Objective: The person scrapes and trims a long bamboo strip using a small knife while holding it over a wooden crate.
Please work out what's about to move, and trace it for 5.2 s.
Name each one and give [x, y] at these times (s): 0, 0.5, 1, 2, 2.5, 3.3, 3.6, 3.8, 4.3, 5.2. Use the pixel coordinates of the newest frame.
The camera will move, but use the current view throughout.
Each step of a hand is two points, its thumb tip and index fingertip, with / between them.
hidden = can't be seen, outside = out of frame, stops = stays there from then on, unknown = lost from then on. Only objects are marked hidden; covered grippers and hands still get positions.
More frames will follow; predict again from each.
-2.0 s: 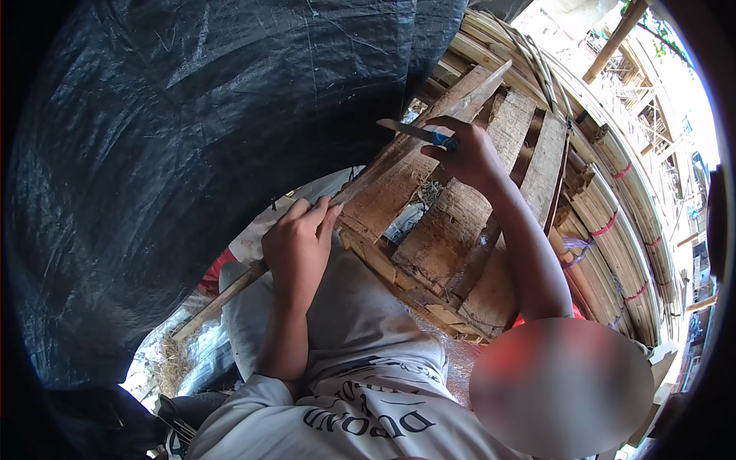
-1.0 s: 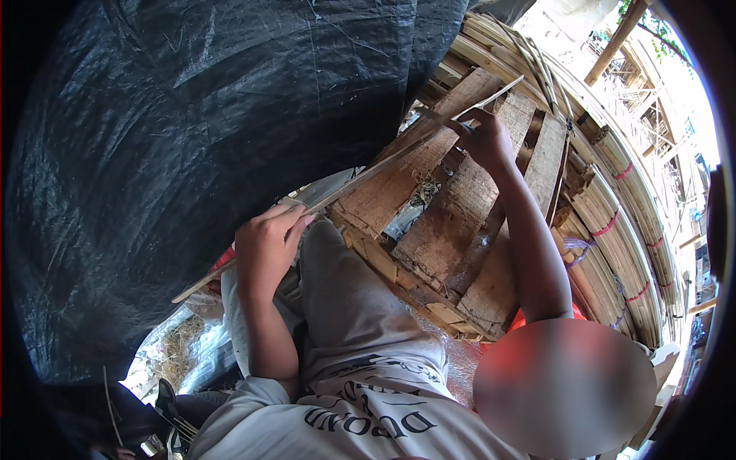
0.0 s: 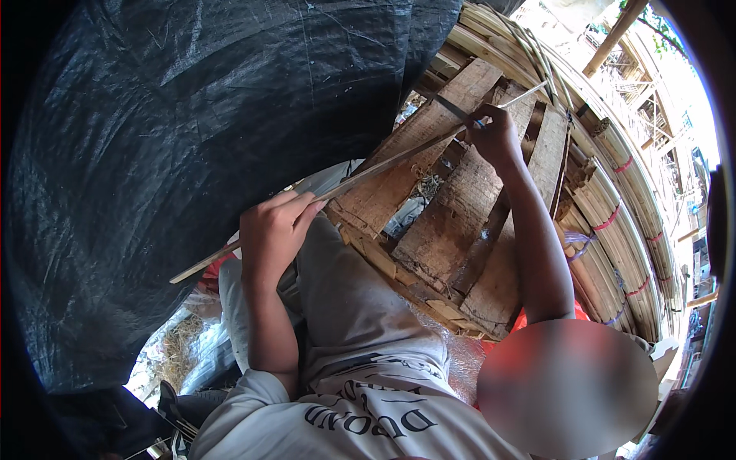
small blue-handled knife: [465, 116] [471, 118] [470, 124] [473, 114] [460, 118] [464, 116] [466, 117] [457, 120] [451, 124] [422, 134]
right hand: [466, 123]/[470, 119] [478, 129]/[477, 124] [478, 130]/[478, 126] [476, 119]/[480, 117] [467, 122]/[467, 120] [464, 121]/[467, 122] [467, 125]/[467, 122] [463, 128]/[462, 125] [460, 125]/[461, 123] [431, 137]/[427, 134]

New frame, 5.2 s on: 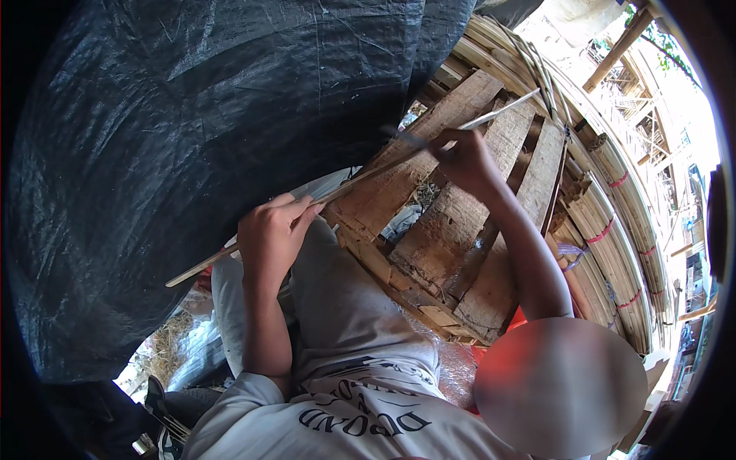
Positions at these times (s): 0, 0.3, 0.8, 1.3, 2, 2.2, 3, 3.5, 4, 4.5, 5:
long bamboo strip: [358, 181] [355, 180] [354, 176] [352, 160] [339, 139] [340, 136] [338, 137] [339, 138] [338, 162] [348, 171] [353, 177]
small blue-handled knife: [425, 145] [462, 126] [425, 141] [439, 134] [456, 123] [452, 125] [449, 131] [445, 136] [464, 94] [439, 114] [459, 119]
left hand: [317, 207]/[309, 197] [318, 205]/[309, 195] [316, 203]/[308, 193] [307, 194]/[298, 188] [287, 183]/[280, 183] [288, 181]/[282, 181] [285, 180]/[281, 180] [286, 180]/[282, 181] [293, 192]/[285, 192] [305, 195]/[298, 191] [322, 199]/[313, 191]
right hand: [434, 149]/[430, 145] [465, 133]/[467, 130] [423, 161]/[437, 148] [447, 140]/[447, 137] [463, 131]/[463, 126] [460, 128]/[460, 120] [464, 130]/[463, 125] [461, 131]/[458, 126] [470, 104]/[479, 100] [443, 116]/[447, 114] [462, 122]/[466, 124]

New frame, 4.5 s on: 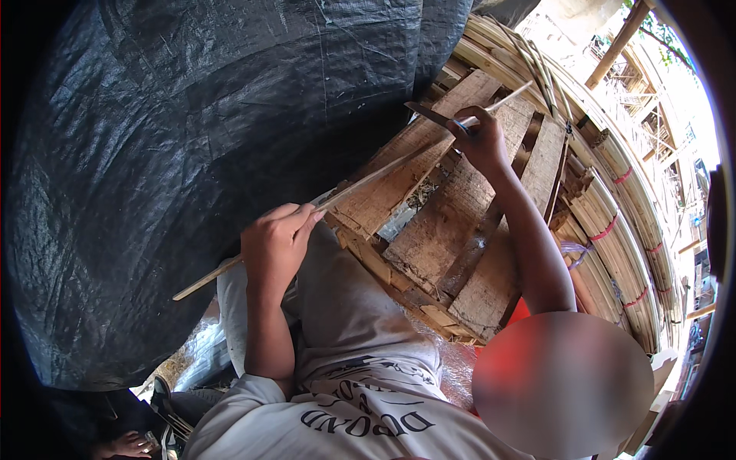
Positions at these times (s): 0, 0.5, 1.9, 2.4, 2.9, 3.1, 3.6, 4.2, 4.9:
long bamboo strip: [358, 185] [363, 191] [363, 187] [359, 183] [355, 181] [354, 180] [347, 176] [345, 173] [344, 171]
small blue-handled knife: [445, 122] [465, 126] [462, 129] [455, 128] [444, 130] [445, 132] [434, 132] [442, 125] [424, 130]
left hand: [316, 211]/[309, 207] [333, 214]/[324, 206] [332, 209]/[324, 200] [328, 205]/[320, 198] [326, 204]/[318, 198] [325, 201]/[317, 195] [320, 196]/[312, 190] [318, 192]/[311, 186] [319, 190]/[311, 183]
right hand: [449, 124]/[453, 121] [468, 129]/[472, 131] [471, 134]/[471, 134] [458, 132]/[462, 133] [453, 140]/[451, 135] [452, 142]/[452, 139] [440, 140]/[440, 139] [447, 135]/[450, 136] [431, 136]/[431, 135]

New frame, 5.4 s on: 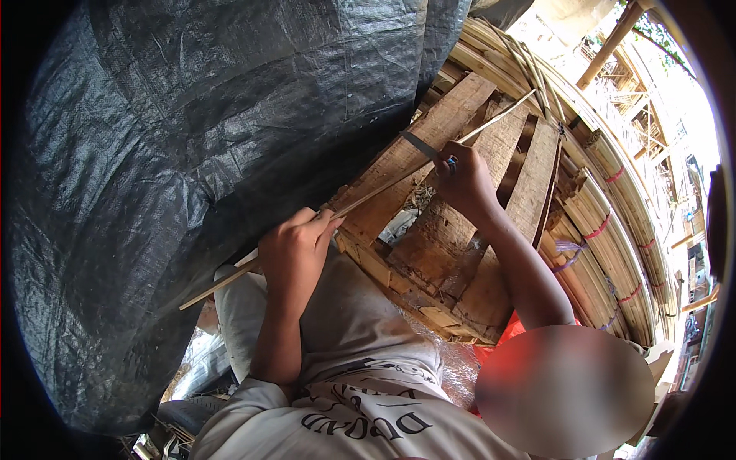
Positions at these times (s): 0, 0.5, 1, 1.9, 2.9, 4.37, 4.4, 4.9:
long bamboo strip: [362, 199] [365, 199] [365, 199] [374, 205] [398, 221] [390, 209] [390, 208] [384, 199]
small blue-handled knife: [434, 154] [435, 156] [435, 157] [450, 154] [437, 171] [430, 147] [439, 138] [431, 135]
left hand: [337, 222]/[328, 214] [336, 223]/[328, 215] [337, 223]/[329, 216] [346, 230]/[337, 221] [367, 251]/[358, 239] [355, 252]/[344, 243] [355, 250]/[343, 242] [349, 240]/[337, 234]
right hand: [442, 163]/[441, 160] [441, 164]/[439, 160] [441, 166]/[441, 163] [454, 168]/[456, 166] [442, 182]/[442, 168] [443, 150]/[445, 150] [443, 147]/[445, 148] [436, 137]/[437, 135]

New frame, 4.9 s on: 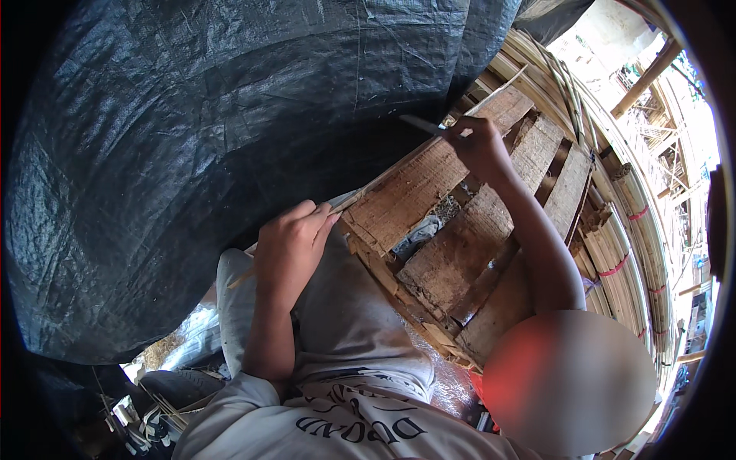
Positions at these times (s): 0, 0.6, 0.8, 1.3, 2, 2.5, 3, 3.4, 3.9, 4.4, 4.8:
long bamboo strip: [376, 182] [370, 178] [368, 176] [366, 176] [368, 184] [383, 184] [397, 190] [397, 185] [397, 178] stops
small blue-handled knife: [440, 131] [447, 121] [453, 120] [437, 126] [423, 145] [469, 120] [485, 134] [459, 141] [475, 137] [473, 133] [445, 145]
right hand: [445, 133]/[447, 132] [454, 130]/[458, 131] [456, 127]/[458, 127] [445, 130]/[446, 133] [425, 143]/[429, 140] [478, 127]/[481, 125] [489, 138]/[492, 134] [468, 147]/[468, 146] [478, 136]/[478, 138] [476, 138]/[473, 139] [459, 147]/[455, 146]

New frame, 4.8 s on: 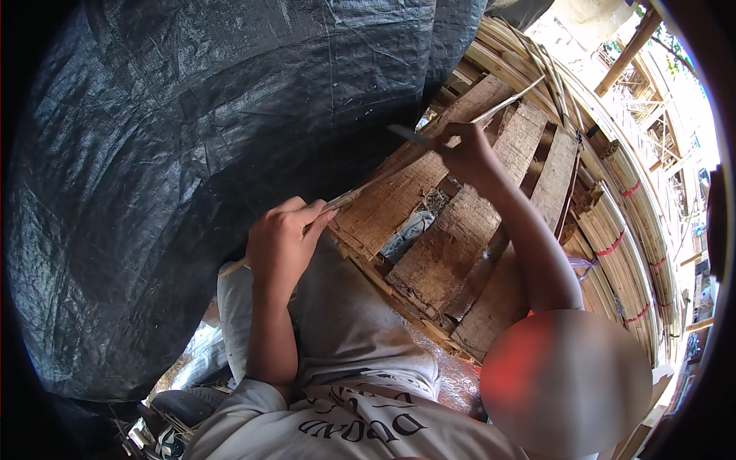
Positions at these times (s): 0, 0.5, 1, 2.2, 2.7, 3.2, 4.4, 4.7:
long bamboo strip: [378, 179] [378, 176] [379, 178] [375, 176] [371, 190] [369, 193] [376, 178] [376, 178]
small blue-handled knife: [430, 143] [449, 128] [444, 133] [427, 130] [437, 133] [453, 119] stops
left hand: [330, 212]/[322, 204] [328, 209]/[320, 202] [329, 209]/[322, 202] [331, 216]/[321, 209] [316, 232]/[308, 224] [324, 230]/[316, 221] [335, 212]/[324, 204] [334, 211]/[324, 205]
right hand: [444, 143]/[440, 143] [457, 135]/[452, 135] [453, 138]/[449, 137] [425, 143]/[427, 126] [438, 145]/[441, 132] [455, 125]/[459, 113] [458, 127]/[458, 128] [458, 126]/[456, 124]

